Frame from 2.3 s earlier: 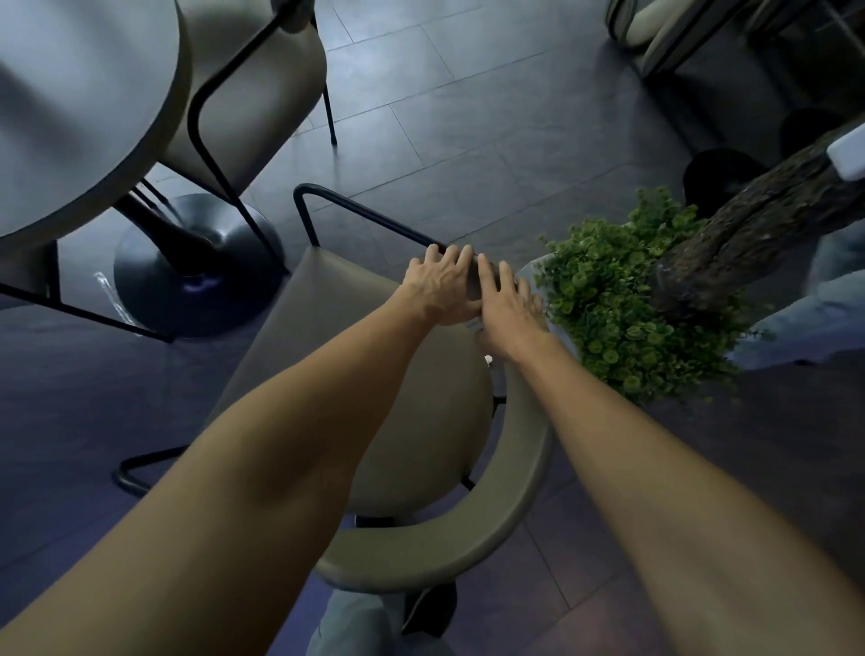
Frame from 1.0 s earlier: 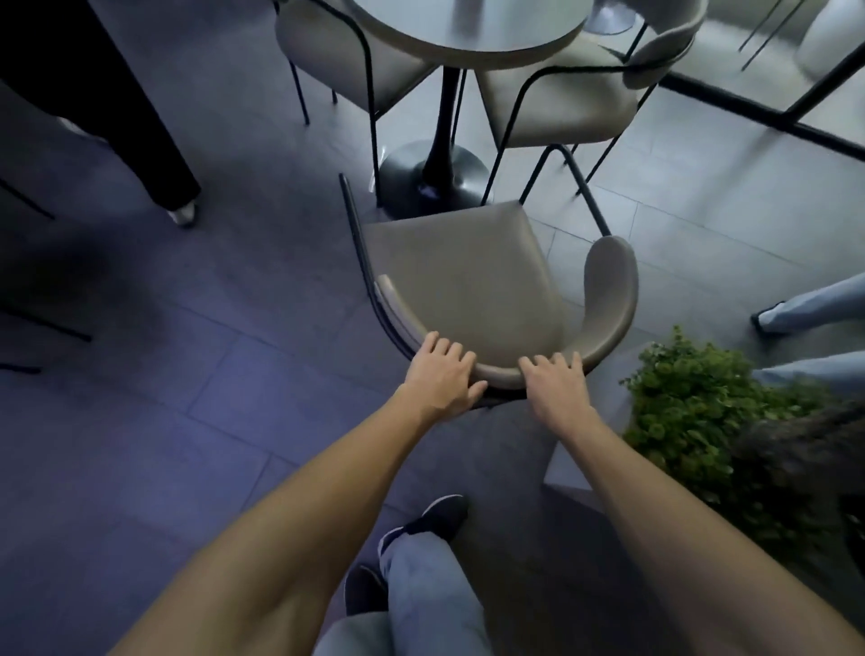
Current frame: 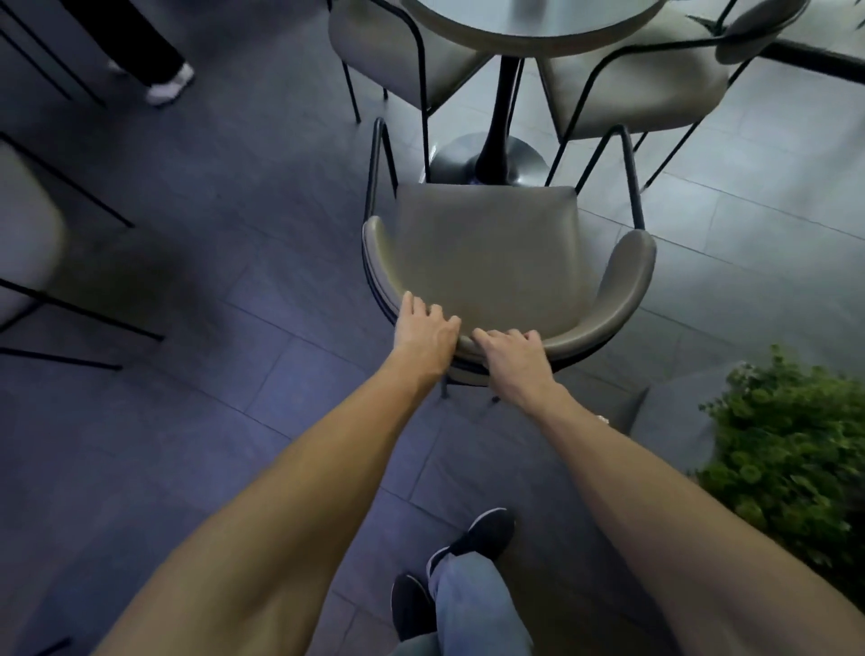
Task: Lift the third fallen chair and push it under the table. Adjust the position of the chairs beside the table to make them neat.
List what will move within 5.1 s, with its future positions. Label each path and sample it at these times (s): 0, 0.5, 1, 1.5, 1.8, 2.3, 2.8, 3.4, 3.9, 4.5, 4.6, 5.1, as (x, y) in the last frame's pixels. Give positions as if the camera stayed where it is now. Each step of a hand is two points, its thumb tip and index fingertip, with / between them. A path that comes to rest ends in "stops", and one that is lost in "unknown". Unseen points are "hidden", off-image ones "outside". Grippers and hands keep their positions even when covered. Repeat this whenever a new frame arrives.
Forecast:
beige padded chair with black metal frame: (493, 264) (474, 221) (461, 197) (458, 188) (458, 194) (462, 191) (477, 230) stops
left hand: (442, 340)/(446, 320) (400, 290)/(418, 259) (370, 243)/(395, 226) (363, 225)/(390, 209) (369, 228)/(392, 214) (374, 231)/(390, 216) (426, 184)/(425, 164) (641, 29)/(615, 24) outside outside stops
right hand: (496, 360)/(480, 340) (459, 306)/(482, 292) (441, 271)/(466, 264) (431, 256)/(453, 248) (432, 256)/(452, 248) (433, 256)/(454, 244) (448, 181)/(467, 154) (671, 64)/(688, 25) outside outside outside outside

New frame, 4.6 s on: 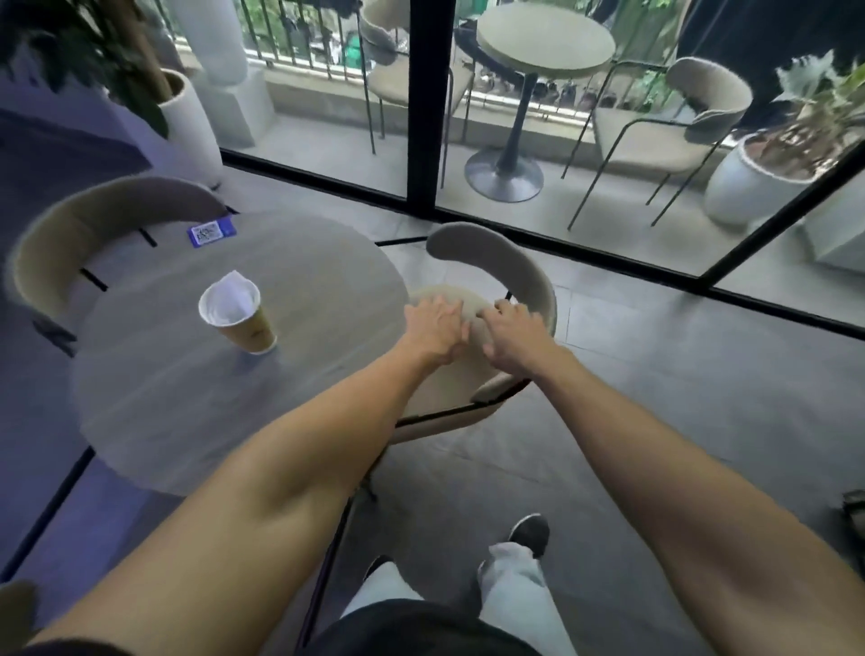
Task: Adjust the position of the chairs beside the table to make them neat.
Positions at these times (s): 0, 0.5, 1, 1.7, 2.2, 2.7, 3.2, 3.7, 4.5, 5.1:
beige padded chair with black metal frame: (457, 368) (457, 368) (457, 368) (457, 368) (457, 368) (429, 347) (435, 349) (443, 353) (437, 358) (432, 362)
left hand: (467, 318)/(452, 307) (486, 271)/(465, 273) (452, 260)/(428, 265) (529, 271)/(510, 290) (575, 285)/(562, 301) (557, 310)/(542, 313) (564, 306)/(554, 310) (575, 302)/(563, 305) (576, 300)/(565, 305) (575, 295)/(563, 302)
right hand: (485, 343)/(484, 313) (517, 275)/(497, 258) (481, 257)/(457, 250) (523, 260)/(495, 268) (573, 270)/(544, 274) (544, 272)/(532, 285) (546, 262)/(547, 275) (558, 258)/(555, 268) (560, 261)/(556, 268) (565, 262)/(555, 271)

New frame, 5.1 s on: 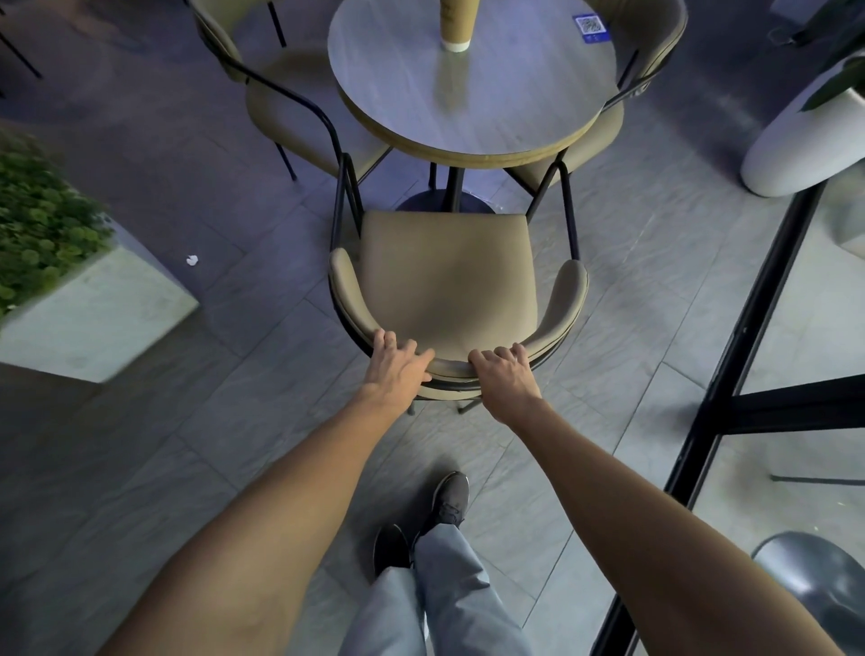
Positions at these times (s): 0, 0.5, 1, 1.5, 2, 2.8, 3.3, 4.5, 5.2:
beige padded chair with black metal frame: (449, 287) (448, 288) (606, 161) stops
beige padded chair with black metal frame: (622, 81) (622, 81) (622, 81) (622, 81) (622, 81) (622, 81) (622, 81) (622, 81) (597, 51)
left hand: (426, 370)/(423, 354) (442, 382)/(431, 357) (516, 347)/(509, 319) (704, 251)/(696, 217) (805, 120)/(782, 101) outside outside outside (680, 12)/(666, 7)
right hand: (488, 389)/(476, 365) (491, 382)/(474, 362) (526, 358)/(519, 320) (701, 270)/(701, 223) (812, 145)/(803, 114) outside outside outside outside

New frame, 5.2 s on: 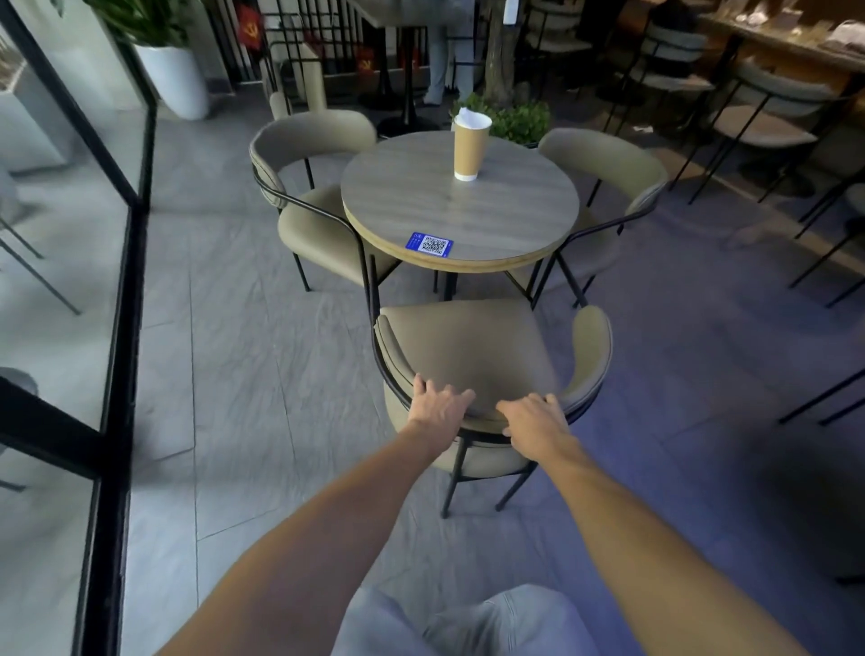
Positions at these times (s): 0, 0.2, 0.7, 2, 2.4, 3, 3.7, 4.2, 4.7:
beige padded chair with black metal frame: (473, 363) (468, 361) (462, 371) (457, 374) (458, 373) (463, 363) stops
left hand: (445, 417)/(458, 398) (435, 418)/(448, 401) (413, 429)/(422, 419) (410, 436)/(414, 419) (408, 435)/(414, 420) (490, 407)/(475, 387) (703, 284)/(683, 270) (699, 183)/(677, 180) (679, 140)/(659, 141)
right hand: (514, 421)/(507, 415) (501, 427)/(497, 417) (485, 441)/(479, 434) (481, 456)/(493, 443) (482, 455)/(493, 439) (505, 422)/(513, 404) (706, 293)/(693, 278) (719, 198)/(709, 191) (695, 144)/(681, 136)

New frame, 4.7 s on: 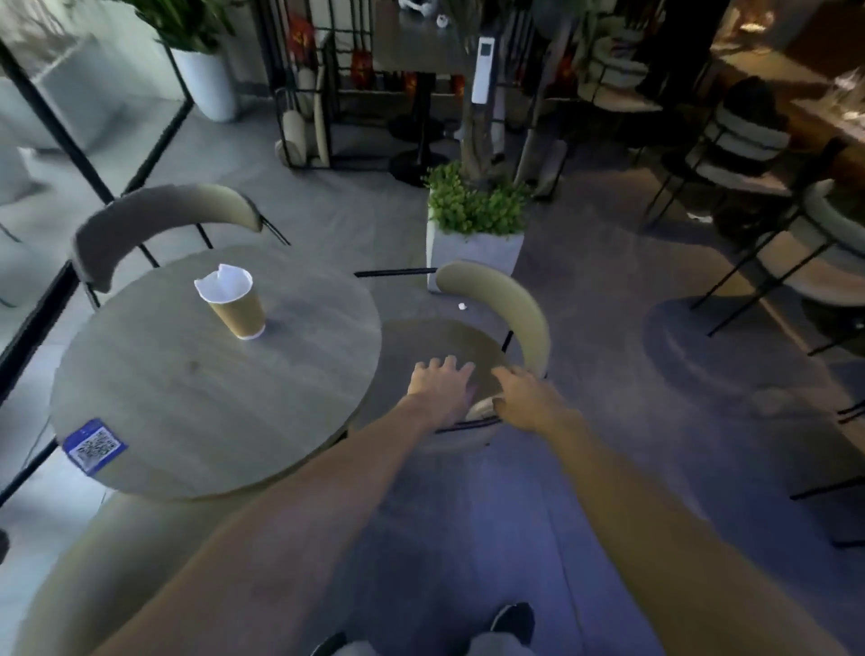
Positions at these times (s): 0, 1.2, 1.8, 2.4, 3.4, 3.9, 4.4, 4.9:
beige padded chair with black metal frame: (432, 345) (432, 345) (432, 345) (443, 362) (439, 366) stops
left hand: (473, 387)/(464, 370) (504, 288)/(489, 298) (543, 318)/(529, 335) (553, 335)/(538, 343) (545, 338)/(535, 344) stops
right hand: (496, 399)/(498, 371) (505, 284)/(491, 284) (543, 310)/(525, 313) (548, 306)/(532, 314) (530, 304)/(525, 316) stops

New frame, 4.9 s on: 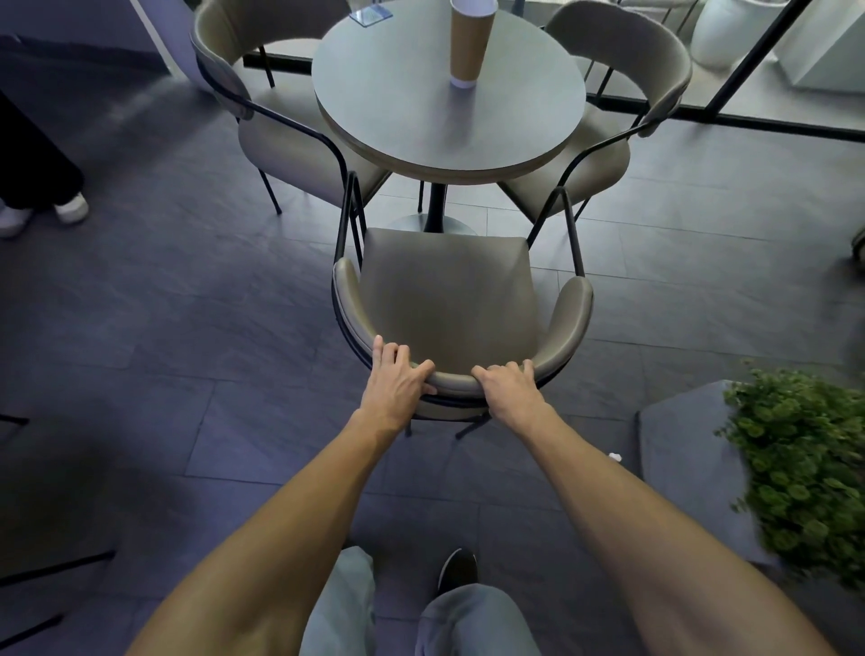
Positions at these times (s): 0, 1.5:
beige padded chair with black metal frame: (451, 302) (447, 321)
left hand: (432, 382)/(422, 370) (431, 403)/(419, 385)
right hand: (500, 384)/(483, 380) (498, 408)/(482, 396)

